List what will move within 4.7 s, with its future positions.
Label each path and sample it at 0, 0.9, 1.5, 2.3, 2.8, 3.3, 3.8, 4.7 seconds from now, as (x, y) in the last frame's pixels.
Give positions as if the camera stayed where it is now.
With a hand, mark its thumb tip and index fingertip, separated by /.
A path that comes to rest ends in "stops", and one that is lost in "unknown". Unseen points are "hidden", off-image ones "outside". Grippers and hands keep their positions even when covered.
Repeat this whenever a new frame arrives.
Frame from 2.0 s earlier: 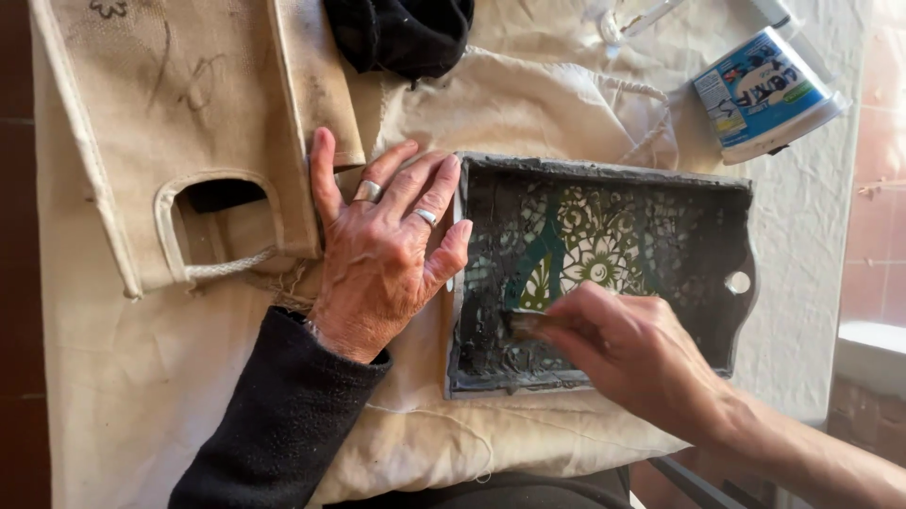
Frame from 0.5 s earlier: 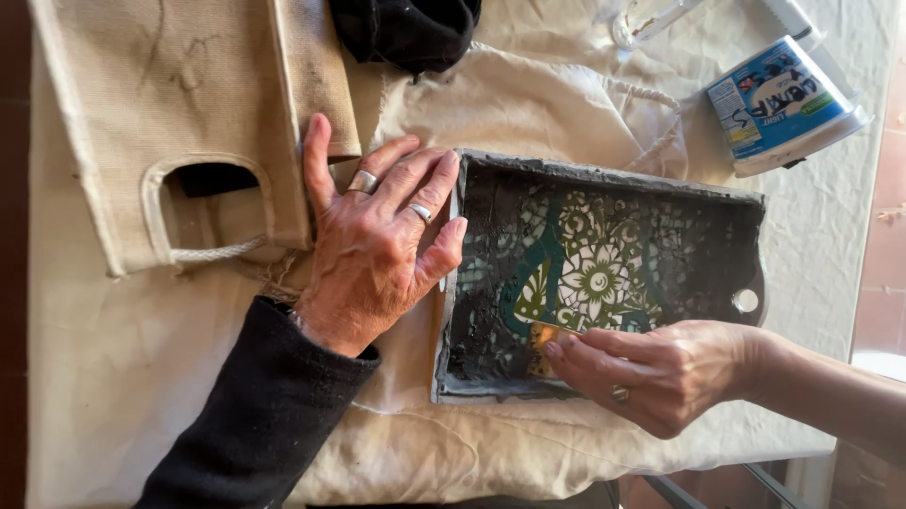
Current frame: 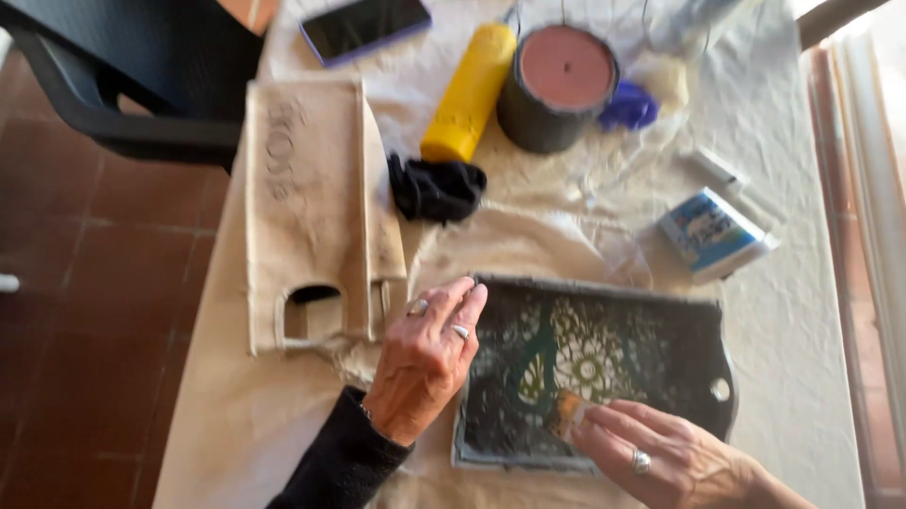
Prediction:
dark mosaic tray: (595, 376) (609, 370) (589, 316) (570, 362) stops
small yellow scraper card: (569, 416) (737, 394) (694, 507) (523, 316) (507, 321) (508, 319) (507, 322) (505, 306)
left hand: (464, 323)/(480, 284) (494, 364)/(483, 356) (528, 182)/(519, 182) (460, 238)/(462, 207) (465, 255)/(454, 208) stops
right hand: (599, 459)/(579, 430) (762, 411)/(751, 401) (723, 501)/(728, 508) (534, 353)/(517, 325) (513, 353)/(500, 331) (520, 352)/(504, 327) (516, 355)/(501, 331) (511, 338)/(498, 315)

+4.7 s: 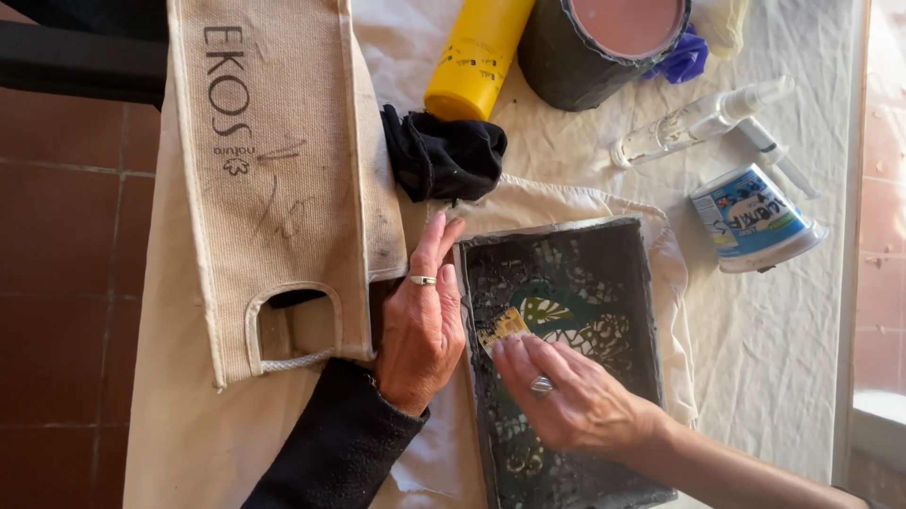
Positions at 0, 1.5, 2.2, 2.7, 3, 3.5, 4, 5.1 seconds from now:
small yellow scraper card: (504, 331) (500, 311) (507, 315) (504, 306) (494, 271) (497, 272) (503, 274) (528, 287)
left hand: (452, 271)/(441, 216) (441, 281)/(442, 218) (436, 285)/(439, 219) (434, 287)/(438, 219) (429, 274)/(439, 214) (434, 289)/(437, 218) stops
right hand: (510, 367)/(497, 345) (507, 348)/(493, 323) (521, 350)/(499, 327) (512, 345)/(497, 320) (497, 293)/(483, 284) (508, 303)/(485, 275) (519, 291)/(492, 274) (536, 322)/(518, 294)

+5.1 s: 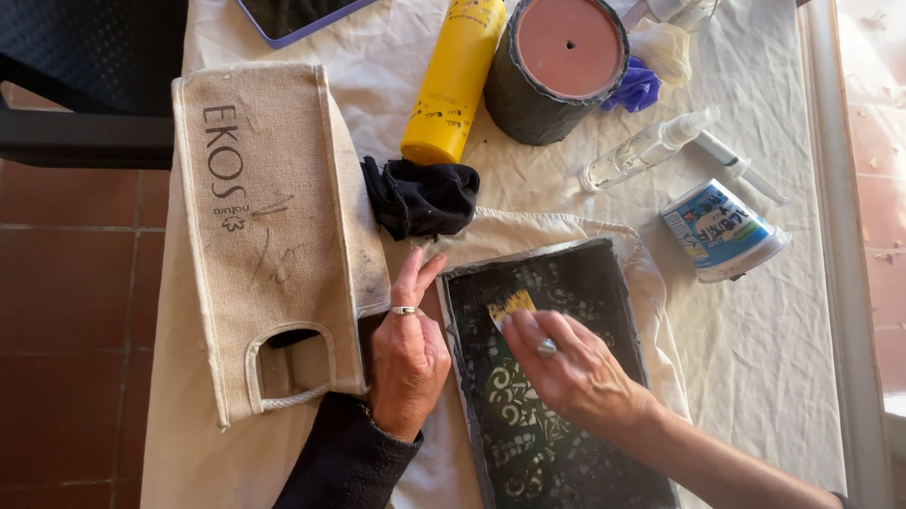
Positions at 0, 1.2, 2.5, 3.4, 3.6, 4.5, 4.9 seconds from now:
small yellow scraper card: (511, 310) (489, 343) (496, 364) (490, 355) (482, 338) (489, 358) (485, 357)
right hand: (523, 342)/(502, 317) (497, 379)/(480, 354) (503, 401)/(492, 382) (500, 385)/(484, 368) (492, 368)/(474, 352) (497, 381)/(482, 371) (493, 378)/(474, 362)

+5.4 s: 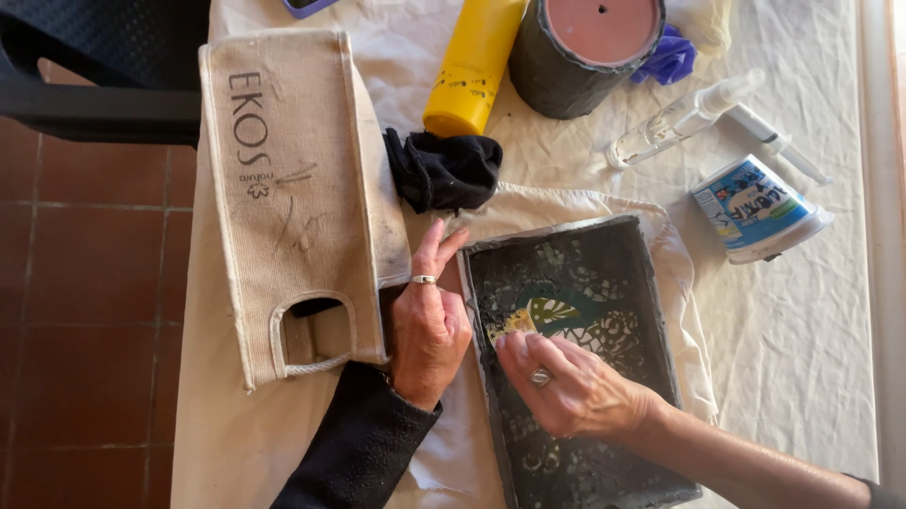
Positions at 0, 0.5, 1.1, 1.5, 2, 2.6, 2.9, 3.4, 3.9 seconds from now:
small yellow scraper card: (511, 328) (510, 328) (513, 327) (516, 330) (508, 321) (510, 322) (504, 312) (501, 308) (528, 421)
right hand: (519, 355)/(504, 339) (526, 350)/(500, 333) (523, 358)/(503, 336) (521, 360)/(506, 340) (523, 348)/(497, 331) (520, 341)/(499, 329) (514, 336)/(494, 319) (510, 335)/(491, 320) (542, 472)/(519, 439)

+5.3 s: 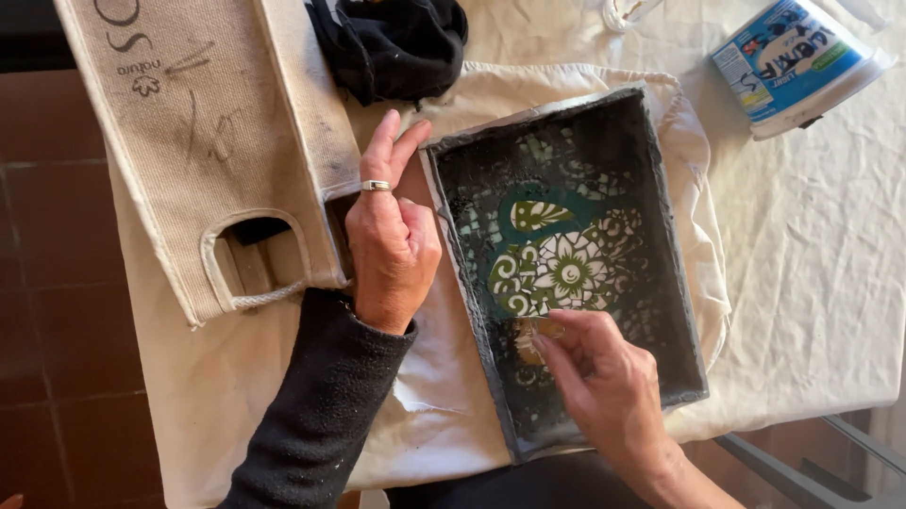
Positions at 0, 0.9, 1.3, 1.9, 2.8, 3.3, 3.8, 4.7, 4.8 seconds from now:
small yellow scraper card: (535, 339) (526, 331) (522, 328) (504, 295) (510, 305) (534, 369) (518, 356) (528, 368) (526, 368)
right hand: (541, 346)/(554, 319) (531, 333)/(537, 308) (531, 333)/(531, 303) (523, 290)/(506, 258) (520, 304)/(516, 271) (548, 377)/(535, 343) (528, 368)/(527, 339) (537, 394)/(530, 389) (535, 393)/(527, 385)

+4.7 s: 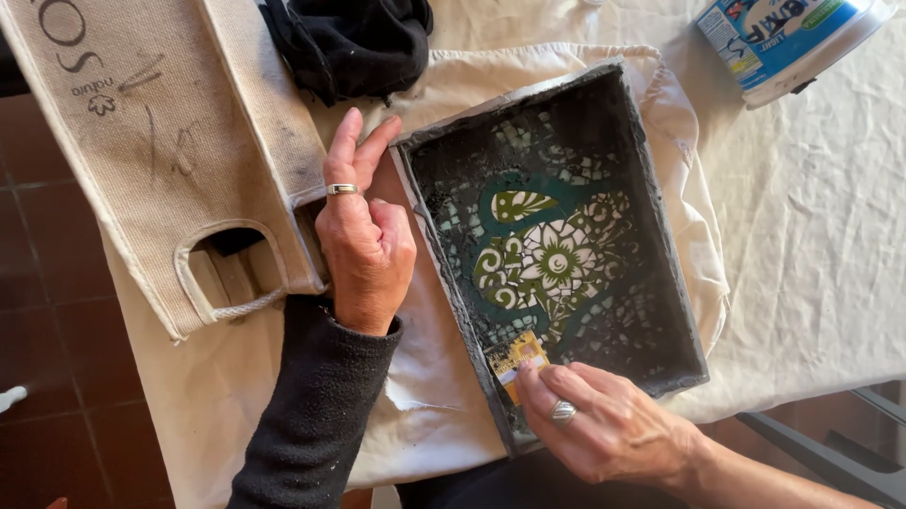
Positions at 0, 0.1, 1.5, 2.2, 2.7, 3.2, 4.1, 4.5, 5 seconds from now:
small yellow scraper card: (518, 363) (516, 363) (507, 349) (525, 362) (517, 355) (514, 349) (628, 352) (621, 359) (605, 399)
left hand: (374, 218)/(354, 119) (374, 218)/(354, 119) (372, 219)/(351, 119) (374, 219)/(357, 119) (375, 220)/(357, 120) (374, 219)/(357, 119) (388, 218)/(375, 118) stops
right hand: (529, 389)/(521, 385) (526, 388)/(517, 380) (514, 374)/(506, 362) (538, 394)/(519, 379) (531, 382)/(511, 370) (529, 376)/(509, 364) (641, 379)/(639, 368) (630, 388)/(632, 377) (628, 411)/(622, 395)

